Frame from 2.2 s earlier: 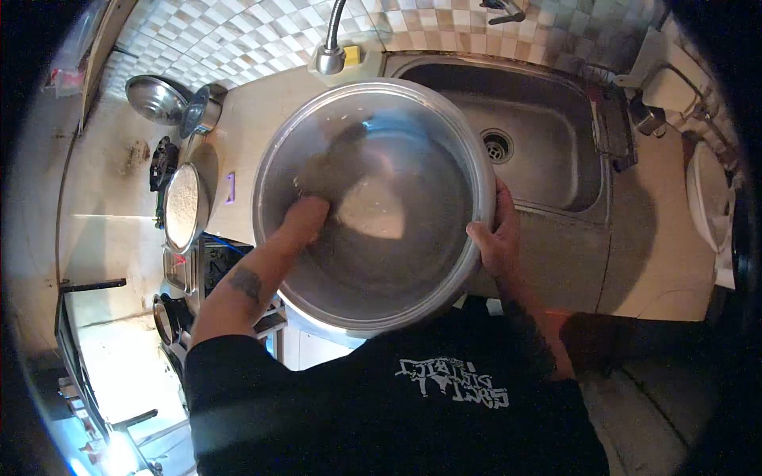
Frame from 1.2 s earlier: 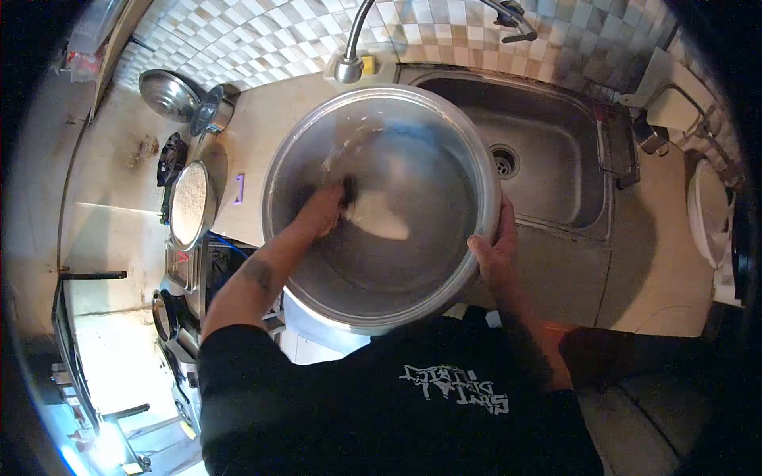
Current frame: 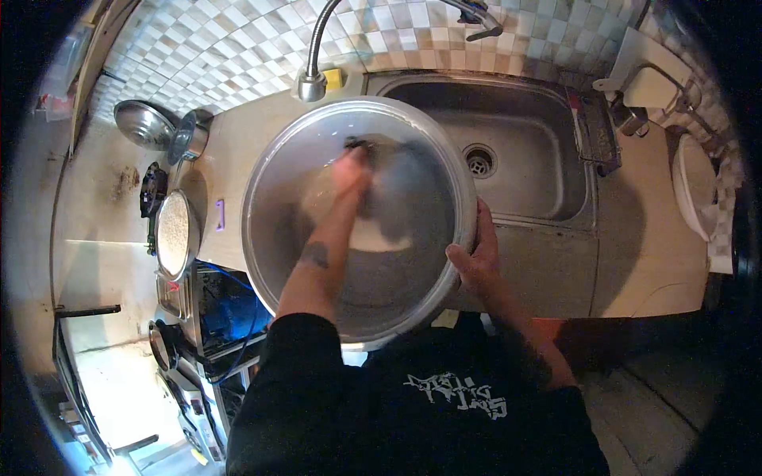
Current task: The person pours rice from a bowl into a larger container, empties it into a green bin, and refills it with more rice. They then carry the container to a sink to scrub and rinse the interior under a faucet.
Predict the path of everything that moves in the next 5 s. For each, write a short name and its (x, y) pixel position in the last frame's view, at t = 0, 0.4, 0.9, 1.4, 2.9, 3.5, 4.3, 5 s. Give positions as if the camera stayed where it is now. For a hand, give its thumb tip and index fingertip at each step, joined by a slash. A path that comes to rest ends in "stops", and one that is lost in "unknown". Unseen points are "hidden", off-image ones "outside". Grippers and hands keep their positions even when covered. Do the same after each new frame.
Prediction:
large metal pot: (360, 221) (359, 224) (358, 218) (362, 215) (358, 212) (361, 213) (391, 226) (479, 161)
dark scouring pad: (360, 151) (377, 304) (274, 214) (359, 113) (446, 189) (311, 219) hidden hidden
left hand: (364, 159)/(362, 156) (383, 307)/(381, 303) (273, 242)/(279, 233) (317, 132)/(348, 117) (452, 202)/(443, 174) (310, 224)/(316, 214) (232, 220)/(250, 209) outside/(562, 10)
right hand: (452, 250)/(467, 195) (452, 250)/(470, 199) (449, 238)/(465, 186) (453, 239)/(468, 184) (450, 233)/(463, 182) (459, 240)/(469, 188) (547, 184)/(530, 170) (488, 167)/(485, 150)

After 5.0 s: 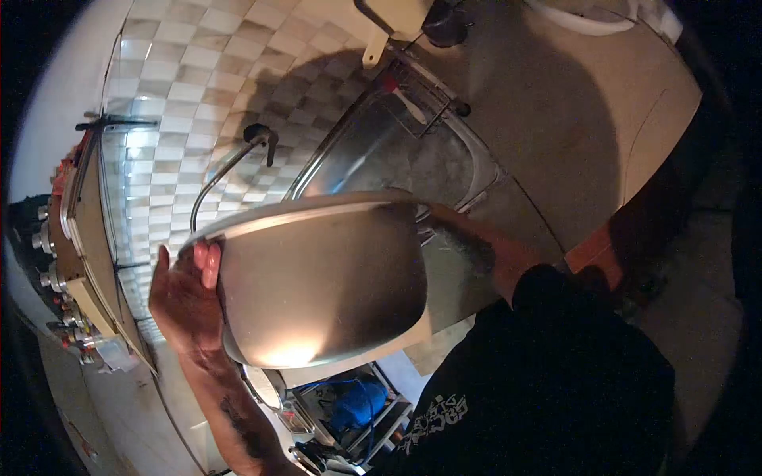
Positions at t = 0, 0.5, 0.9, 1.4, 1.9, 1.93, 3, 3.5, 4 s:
large metal pot: (316, 276) (304, 268) (309, 323) (324, 298) (313, 315) (314, 314) (307, 314) (311, 315) (315, 312)
flexible metal faucet spout: (195, 221) (195, 221) (195, 221) (195, 221) (220, 329) (222, 331) (250, 286) stops
left hand: (163, 252)/(192, 243) (109, 248)/(164, 220) (234, 402)/(241, 388) (303, 372)/(295, 359) (307, 373)/(296, 369) (308, 371)/(295, 369) (297, 364)/(285, 360) (288, 273)/(297, 269) (259, 297)/(256, 286)
right hand: (377, 219)/(371, 204) (368, 214)/(359, 203) (370, 210)/(350, 203) (317, 228)/(318, 201) (220, 284)/(222, 276) (223, 285)/(224, 278) (268, 160)/(283, 145) (348, 269)/(342, 236) (350, 271)/(342, 237)

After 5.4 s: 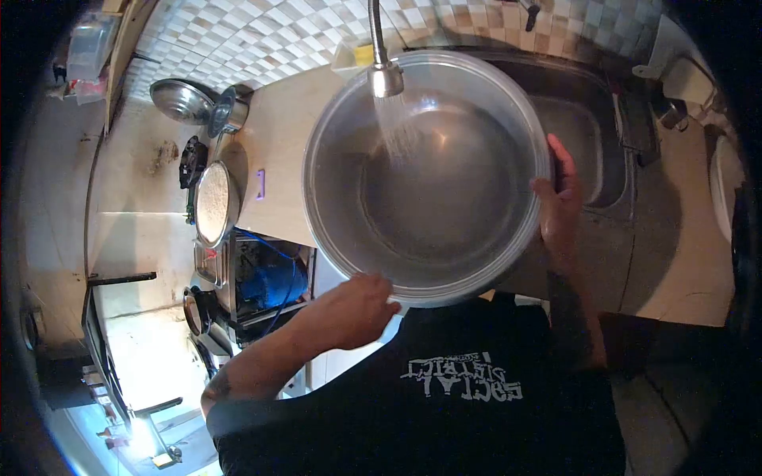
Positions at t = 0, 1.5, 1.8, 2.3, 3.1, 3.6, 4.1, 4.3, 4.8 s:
left hand: (396, 308)/(386, 291) (410, 150)/(421, 135) (365, 191)/(371, 178) (408, 120)/(396, 116) (500, 234)/(512, 230) (511, 164)/(507, 149) (509, 215)/(517, 206) (441, 118)/(439, 112) (503, 224)/(512, 212)
right hand: (536, 181)/(551, 139) (530, 187)/(544, 141) (531, 192)/(550, 150) (529, 189)/(550, 149) (531, 201)/(554, 155) (534, 199)/(555, 153) (541, 201)/(561, 157) stops

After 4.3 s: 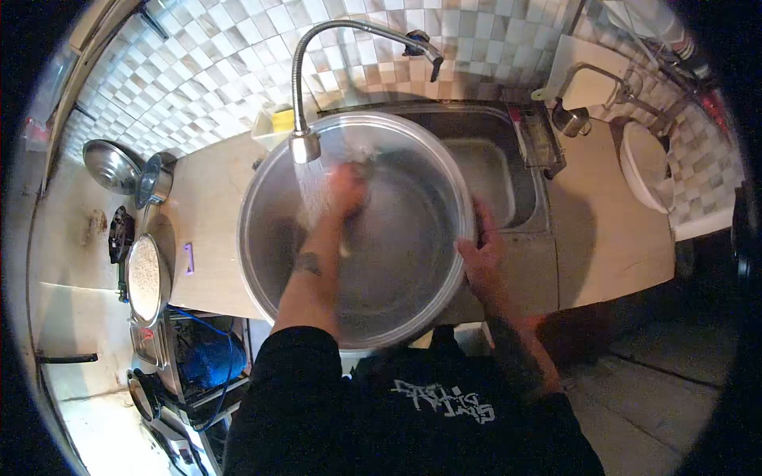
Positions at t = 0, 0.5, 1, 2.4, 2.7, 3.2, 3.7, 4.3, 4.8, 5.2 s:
large metal pot: (356, 231) (353, 232) (347, 230) (334, 177) (339, 167) (295, 233) (310, 258) (320, 242) (349, 224) (297, 242)
faucet lever handle: (436, 69) (436, 69) (436, 69) (436, 69) (436, 69) (436, 69) (431, 59) (421, 62) stops
left hand: (355, 176)/(353, 171) (427, 265)/(433, 251) (301, 208)/(300, 195) (476, 31)/(468, 48) (513, 28)/(494, 40) (201, 103)/(229, 115) (230, 359)/(212, 322) (252, 335)/(252, 325) (179, 328)/(188, 329) (151, 316)/(149, 314)
right hand: (459, 243)/(474, 197) (456, 239)/(471, 194) (453, 233)/(466, 188) (432, 168)/(413, 172) (425, 169)/(407, 172) (393, 160)/(378, 161) (417, 51)/(424, 64) (374, 141)/(370, 153) (431, 180)/(422, 171) (296, 207)/(327, 179)

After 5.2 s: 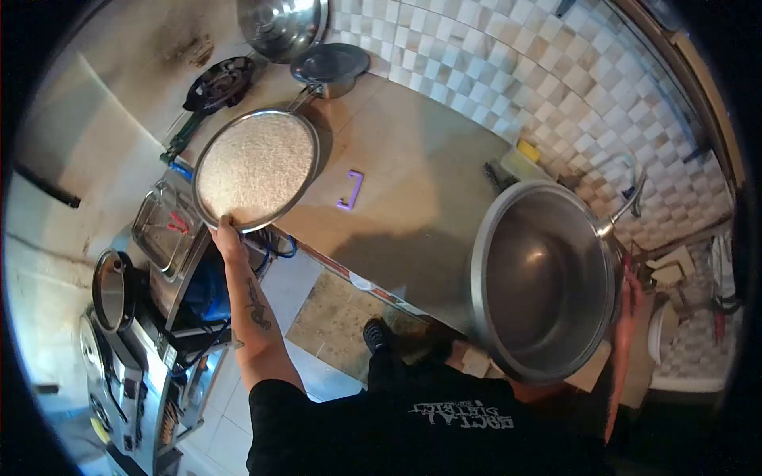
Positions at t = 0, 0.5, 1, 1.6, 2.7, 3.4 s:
metal bowl of rice: (256, 169) (258, 169) (259, 168) (368, 175) (368, 175) (257, 170)
left hand: (226, 216)/(224, 211) (225, 216)/(232, 214) (221, 217)/(216, 216) (403, 219)/(405, 220) (525, 305)/(544, 290) (190, 185)/(195, 181)
right hand: (627, 283)/(628, 273) (472, 450)/(469, 421) (462, 235)/(456, 213) (637, 226)/(632, 228) (632, 243)/(629, 237) (371, 143)/(357, 153)

